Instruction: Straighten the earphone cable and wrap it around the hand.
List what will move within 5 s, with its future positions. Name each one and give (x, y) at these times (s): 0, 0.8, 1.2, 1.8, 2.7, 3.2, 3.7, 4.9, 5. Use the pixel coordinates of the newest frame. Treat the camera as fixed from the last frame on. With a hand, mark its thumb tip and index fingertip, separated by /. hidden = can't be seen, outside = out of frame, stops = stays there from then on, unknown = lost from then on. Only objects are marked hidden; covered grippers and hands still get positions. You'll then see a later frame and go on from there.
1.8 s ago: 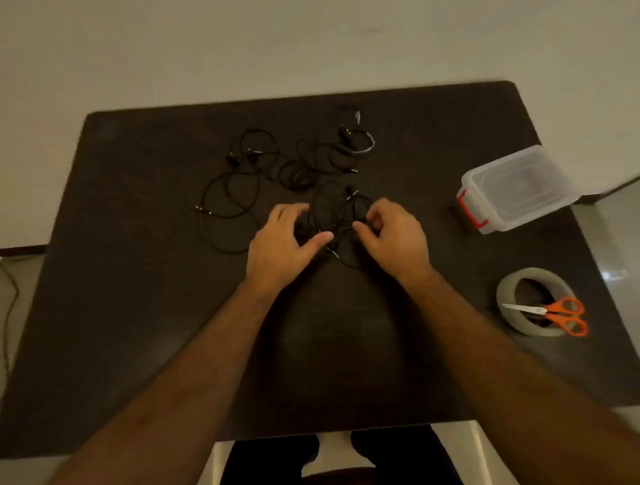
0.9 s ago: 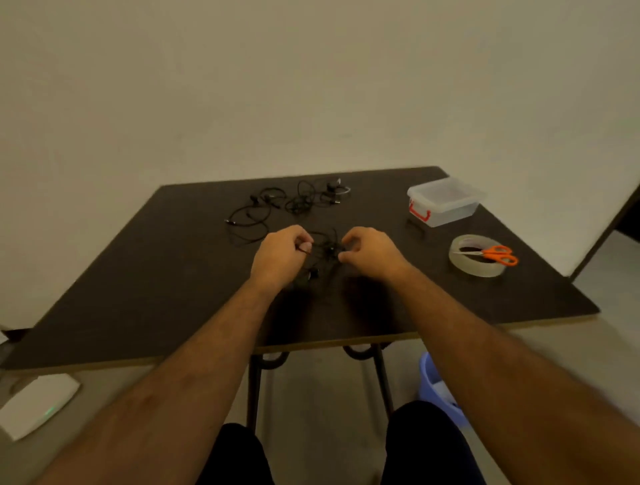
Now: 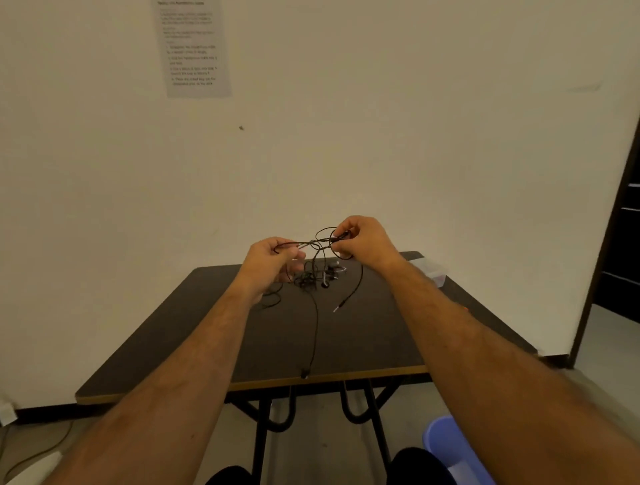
black wired earphones: (319, 253) (306, 234) (310, 242) (313, 272) (349, 324) (333, 331) (350, 302) stops
left hand: (295, 249)/(297, 246) (306, 207)/(309, 214) (306, 225)/(304, 232) (298, 245)/(301, 253) (325, 286)/(335, 295) (291, 320)/(296, 336) (263, 303)/(271, 325) (296, 295)/(299, 312) (318, 276)/(318, 272)
right hand: (334, 251)/(337, 240) (325, 198)/(340, 203) (337, 199)/(349, 203) (342, 215)/(348, 218) (350, 238)/(355, 239) (357, 221)/(355, 230) (353, 203)/(374, 222) (348, 231)/(339, 233) (349, 251)/(334, 249)

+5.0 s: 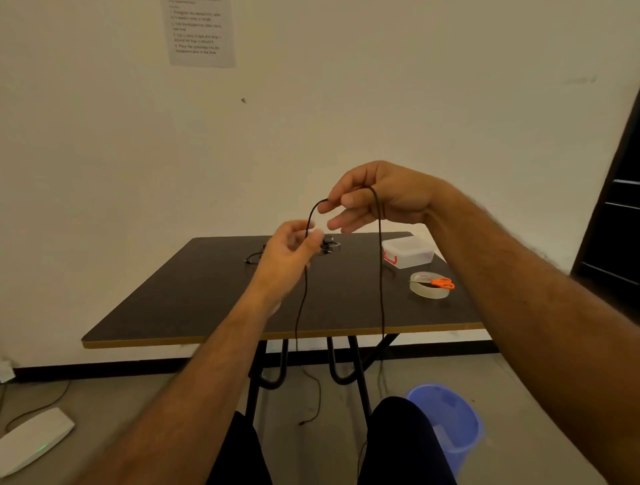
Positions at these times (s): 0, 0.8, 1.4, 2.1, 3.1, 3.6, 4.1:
black wired earphones: (340, 255) (340, 269) (332, 266) (351, 254) (360, 256) (355, 234) (322, 262)
left hand: (315, 228)/(315, 227) (351, 220)/(351, 243) (339, 215)/(338, 241) (348, 216)/(348, 244) (347, 219)/(349, 247) (347, 206)/(359, 248) (326, 197)/(332, 217)
right hand: (344, 204)/(331, 203) (343, 218)/(339, 204) (338, 223)/(337, 202) (347, 231)/(338, 227) (356, 231)/(342, 227) (347, 183)/(346, 189) (320, 273)/(312, 293)

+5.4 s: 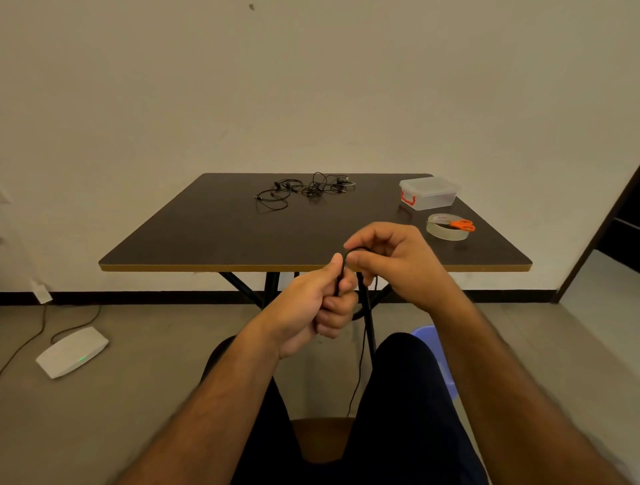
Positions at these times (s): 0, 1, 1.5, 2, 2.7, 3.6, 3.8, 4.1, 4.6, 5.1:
black wired earphones: (340, 282) (301, 232) (305, 230) (333, 237) (335, 218) (349, 223) (355, 213) (349, 212) (315, 180) (334, 215)
left hand: (341, 254)/(342, 290) (299, 168)/(320, 182) (302, 169)/(324, 185) (341, 200)/(348, 239) (351, 157)/(354, 192) (358, 181)/(362, 230) (357, 168)/(367, 217) (368, 163)/(361, 192) (322, 124)/(335, 154) (348, 172)/(351, 212)
right hand: (350, 254)/(346, 249) (323, 279)/(310, 278) (334, 259)/(329, 264) (348, 217)/(341, 218) (333, 251)/(330, 266) (362, 201)/(359, 195) (362, 185)/(358, 186) (350, 191)/(345, 200) (331, 248)/(320, 252) (359, 204)/(359, 209)

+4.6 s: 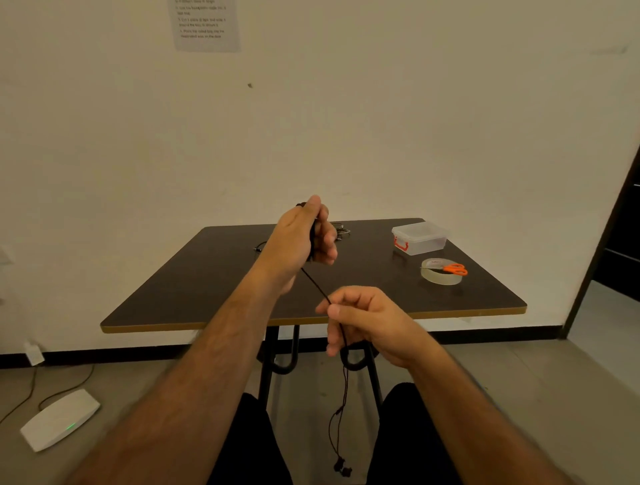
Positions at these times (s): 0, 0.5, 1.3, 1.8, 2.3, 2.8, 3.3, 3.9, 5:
black wired earphones: (311, 245) (330, 275) (342, 262) (322, 261) (350, 286) (364, 294) (350, 282) (326, 270) (320, 281)
left hand: (315, 196)/(328, 222) (341, 235)/(346, 271) (347, 216)/(354, 241) (327, 220)/(343, 245) (355, 247)/(365, 295) (371, 251)/(374, 297) (370, 239)/(378, 263) (326, 226)/(343, 242) (321, 241)/(328, 282)
right hand: (328, 307)/(318, 312) (353, 265)/(353, 269) (339, 282)/(340, 302) (338, 307)/(325, 303) (368, 257)/(360, 257) (376, 248)/(368, 244) (352, 273)/(346, 284) (336, 293)/(328, 271) (347, 272)/(335, 270)

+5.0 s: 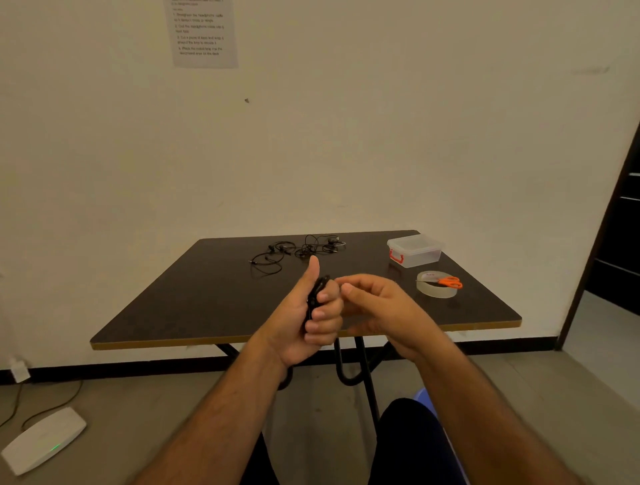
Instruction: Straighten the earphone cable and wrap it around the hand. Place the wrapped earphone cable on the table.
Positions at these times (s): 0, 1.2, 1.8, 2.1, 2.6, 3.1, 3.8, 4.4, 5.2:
black wired earphones: (315, 298) (342, 294) (345, 288) stops
left hand: (316, 258)/(324, 299) (336, 263)/(343, 285) (342, 282)/(339, 275) (344, 281)/(339, 279) (343, 271)/(342, 276) (348, 278)/(339, 280) (349, 283)/(343, 283) (345, 285)/(339, 278) (344, 277)/(343, 281)
right hand: (343, 288)/(331, 286) (349, 285)/(347, 292) (353, 280)/(355, 283) (356, 282)/(361, 285) (359, 279)/(363, 285) (364, 282)/(364, 280) (355, 286)/(357, 282) (358, 283)/(360, 283) (358, 283)/(364, 286)

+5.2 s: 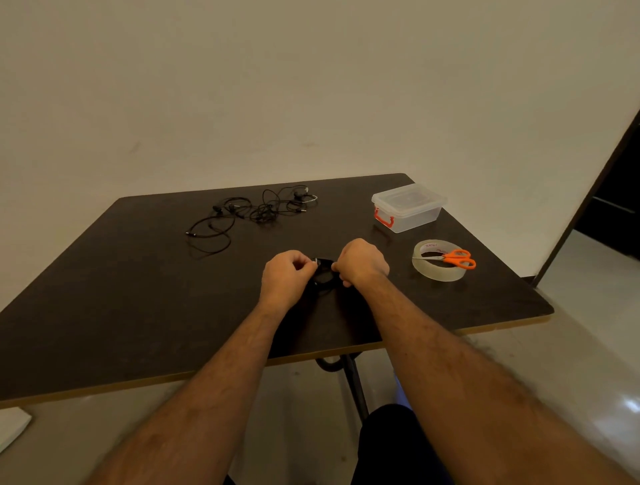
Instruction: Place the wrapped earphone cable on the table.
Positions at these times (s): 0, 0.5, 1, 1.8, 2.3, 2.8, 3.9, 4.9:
black wired earphones: (324, 274) (320, 273) (322, 273) (321, 274) (320, 275) (317, 273) (307, 252) (306, 278)
left hand: (314, 261)/(313, 266) (299, 255)/(299, 263) (309, 261)/(305, 271) (319, 258)/(306, 267) (304, 270)/(302, 271) (308, 270)/(304, 272) (302, 261)/(302, 256) (290, 258)/(294, 258)
right hand: (335, 263)/(342, 266) (333, 264)/(341, 265) (332, 263)/(341, 266) (332, 266)/(338, 265) (332, 265)/(339, 266) (332, 266)/(338, 263) (317, 241)/(313, 241) (317, 291)/(313, 289)

